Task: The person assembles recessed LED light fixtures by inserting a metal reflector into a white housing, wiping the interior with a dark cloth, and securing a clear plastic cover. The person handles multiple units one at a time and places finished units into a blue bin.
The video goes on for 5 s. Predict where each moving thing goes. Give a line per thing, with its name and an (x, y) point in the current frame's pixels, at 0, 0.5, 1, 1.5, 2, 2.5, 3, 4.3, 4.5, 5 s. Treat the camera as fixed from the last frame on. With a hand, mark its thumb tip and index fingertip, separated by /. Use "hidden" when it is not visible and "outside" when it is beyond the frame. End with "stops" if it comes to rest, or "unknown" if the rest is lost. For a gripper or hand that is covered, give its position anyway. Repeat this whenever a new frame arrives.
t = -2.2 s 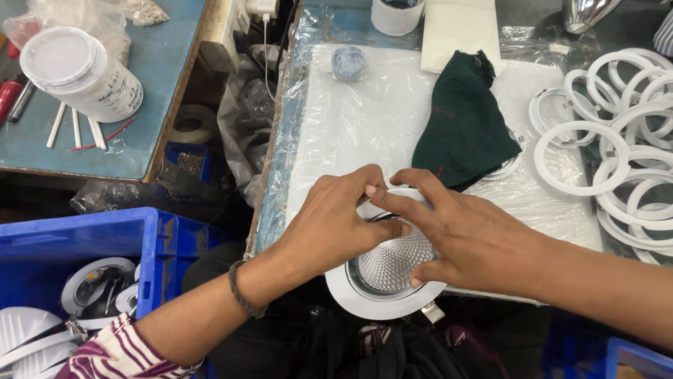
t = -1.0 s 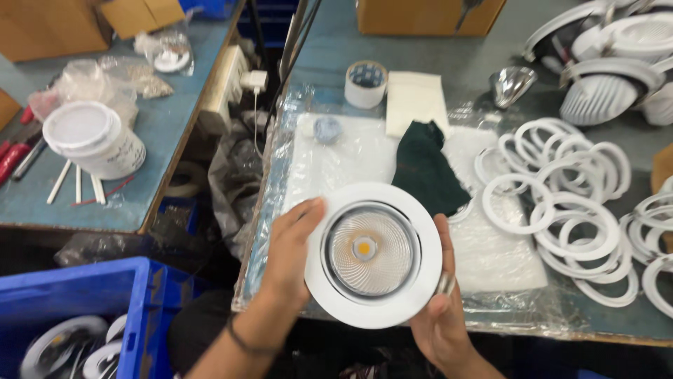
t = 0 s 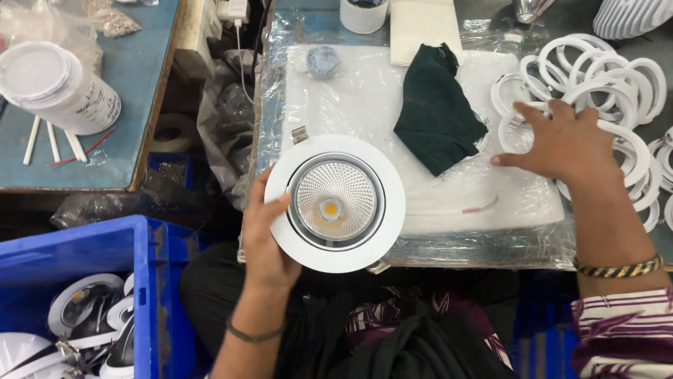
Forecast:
white recessed LED light fixture: (334, 202) (348, 215) (348, 217) (356, 217) (334, 221) (349, 214) (380, 212) (366, 214) (363, 212) (357, 227)
dark green cloth: (436, 111) (428, 113) (407, 48) stops
white ring with clear cover: (466, 140) (459, 136) (453, 132) (434, 144) (441, 183) (439, 162) (395, 219) (365, 213) (362, 210) (357, 221)
left hand: (289, 203)/(287, 165) (303, 198)/(307, 166) (302, 199)/(307, 171) (310, 199)/(317, 172) (282, 216)/(292, 179) (297, 207)/(299, 166) (342, 174)/(351, 149) (349, 213)/(318, 161) (342, 209)/(314, 163) (328, 225)/(308, 176)
right hand: (494, 160)/(526, 101) (417, 140)/(422, 101) (432, 142)/(439, 78) (459, 131)/(444, 121) (440, 170)/(451, 139) (417, 184)/(435, 123) (404, 267)/(380, 180) (387, 227)/(377, 143) (395, 159)/(374, 144) (386, 178)/(369, 176)

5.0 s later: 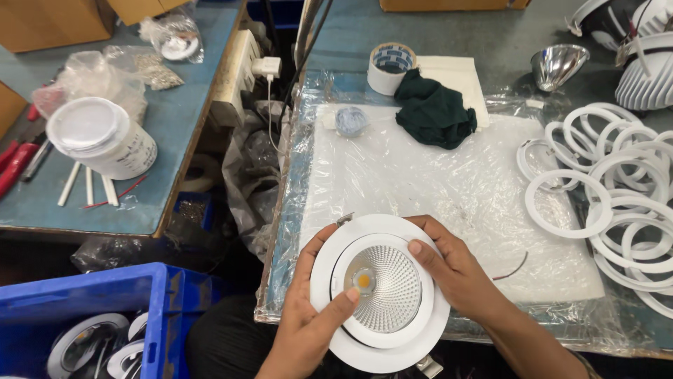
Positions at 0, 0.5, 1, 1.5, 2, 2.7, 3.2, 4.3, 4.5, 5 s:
white recessed LED light fixture: (381, 293) (378, 282) (377, 269) (389, 295) (375, 274) (377, 257) (390, 267) (475, 177) (518, 51) (497, 5)
white ring with clear cover: (383, 290) (379, 275) (377, 266) (390, 287) (375, 269) (377, 252) (390, 263) (479, 176) (524, 48) outside
left hand: (352, 292)/(331, 234) (405, 372)/(403, 294) (396, 315)/(402, 266) (420, 326)/(420, 292) (385, 327)/(385, 308) (379, 313)/(381, 296) (399, 329)/(399, 308) (447, 180)/(435, 152) (503, 41)/(494, 24) outside
right hand: (412, 241)/(392, 235) (373, 221)/(354, 214) (387, 226)/(365, 209) (399, 247)/(379, 229) (359, 223)/(349, 220) (373, 205)/(364, 210) (376, 215)/(366, 213) (567, 290)/(575, 237) (527, 282)/(566, 253) (441, 290)/(448, 276)

